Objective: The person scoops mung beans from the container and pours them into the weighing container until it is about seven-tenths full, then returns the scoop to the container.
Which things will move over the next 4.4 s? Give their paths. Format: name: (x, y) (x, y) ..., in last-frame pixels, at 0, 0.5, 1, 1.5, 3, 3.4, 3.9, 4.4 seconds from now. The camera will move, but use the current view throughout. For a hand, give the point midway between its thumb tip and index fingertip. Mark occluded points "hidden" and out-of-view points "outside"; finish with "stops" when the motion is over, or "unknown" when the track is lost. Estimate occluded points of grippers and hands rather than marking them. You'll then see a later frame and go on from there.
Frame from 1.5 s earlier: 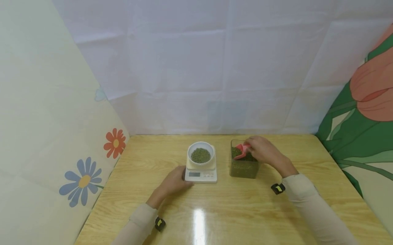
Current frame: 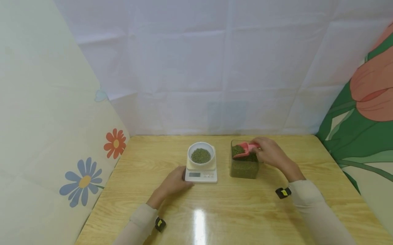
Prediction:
pink plastic scoop: (244, 149) (245, 148) (246, 147) (248, 146) (250, 142) (247, 139) (242, 138) (237, 137)
right hand: (252, 148) (255, 148) (256, 148) (258, 146) (261, 142) (257, 140) (252, 139) (248, 138)

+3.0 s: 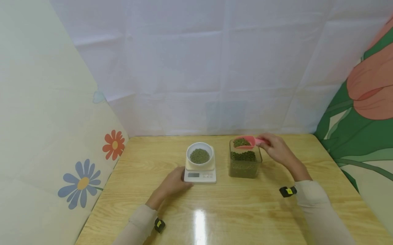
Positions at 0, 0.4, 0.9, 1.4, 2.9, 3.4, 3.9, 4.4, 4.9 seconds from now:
pink plastic scoop: (248, 142) (245, 139) (240, 138) (235, 137) (222, 139) (218, 140) (218, 142) stops
right hand: (259, 142) (256, 140) (250, 139) (246, 138) (232, 138) (228, 140) (226, 141) (225, 143) (224, 144)

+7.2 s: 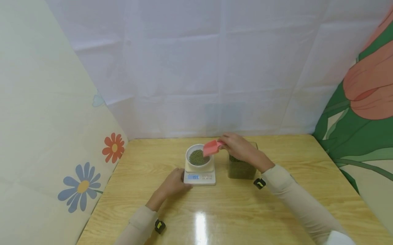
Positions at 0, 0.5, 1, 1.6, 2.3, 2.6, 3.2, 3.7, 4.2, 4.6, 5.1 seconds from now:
pink plastic scoop: (212, 147) (214, 146) (220, 141) (226, 140) (235, 140) (239, 139) (244, 142) (245, 148) (245, 151) (243, 152) (242, 153)
right hand: (220, 147) (223, 145) (229, 140) (236, 139) (245, 139) (250, 139) (255, 141) (254, 147) (254, 150) (252, 151) (250, 152)

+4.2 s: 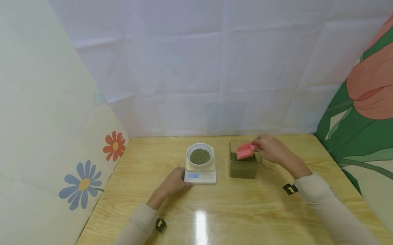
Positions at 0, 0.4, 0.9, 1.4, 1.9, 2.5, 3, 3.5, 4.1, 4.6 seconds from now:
right hand: (255, 149) (253, 151) (251, 151) (250, 152) (248, 152) (247, 152) stops

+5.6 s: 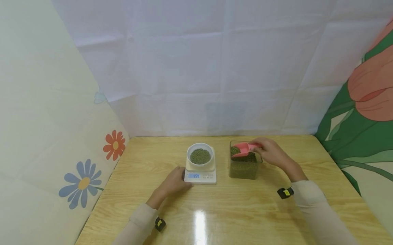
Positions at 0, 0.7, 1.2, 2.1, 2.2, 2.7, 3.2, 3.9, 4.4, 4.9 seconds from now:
pink plastic scoop: (243, 149) (246, 148) (246, 146) (247, 144) (247, 144) (244, 142) (238, 140) (230, 140) (224, 142) (219, 143)
right hand: (253, 147) (256, 147) (256, 145) (258, 144) (257, 143) (255, 141) (249, 140) (240, 140) (234, 142) (229, 143)

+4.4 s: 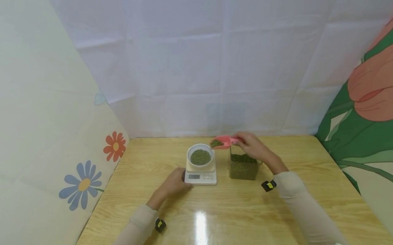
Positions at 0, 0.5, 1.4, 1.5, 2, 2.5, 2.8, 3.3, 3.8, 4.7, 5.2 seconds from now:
pink plastic scoop: (224, 142) (219, 144) (216, 144) (216, 145) (215, 145) (214, 146) (214, 146) (213, 147) (214, 148) (221, 144) (227, 142)
right hand: (234, 142) (229, 144) (225, 143) (225, 144) (224, 144) (222, 145) (222, 145) (222, 145) (223, 146) (230, 142) (237, 140)

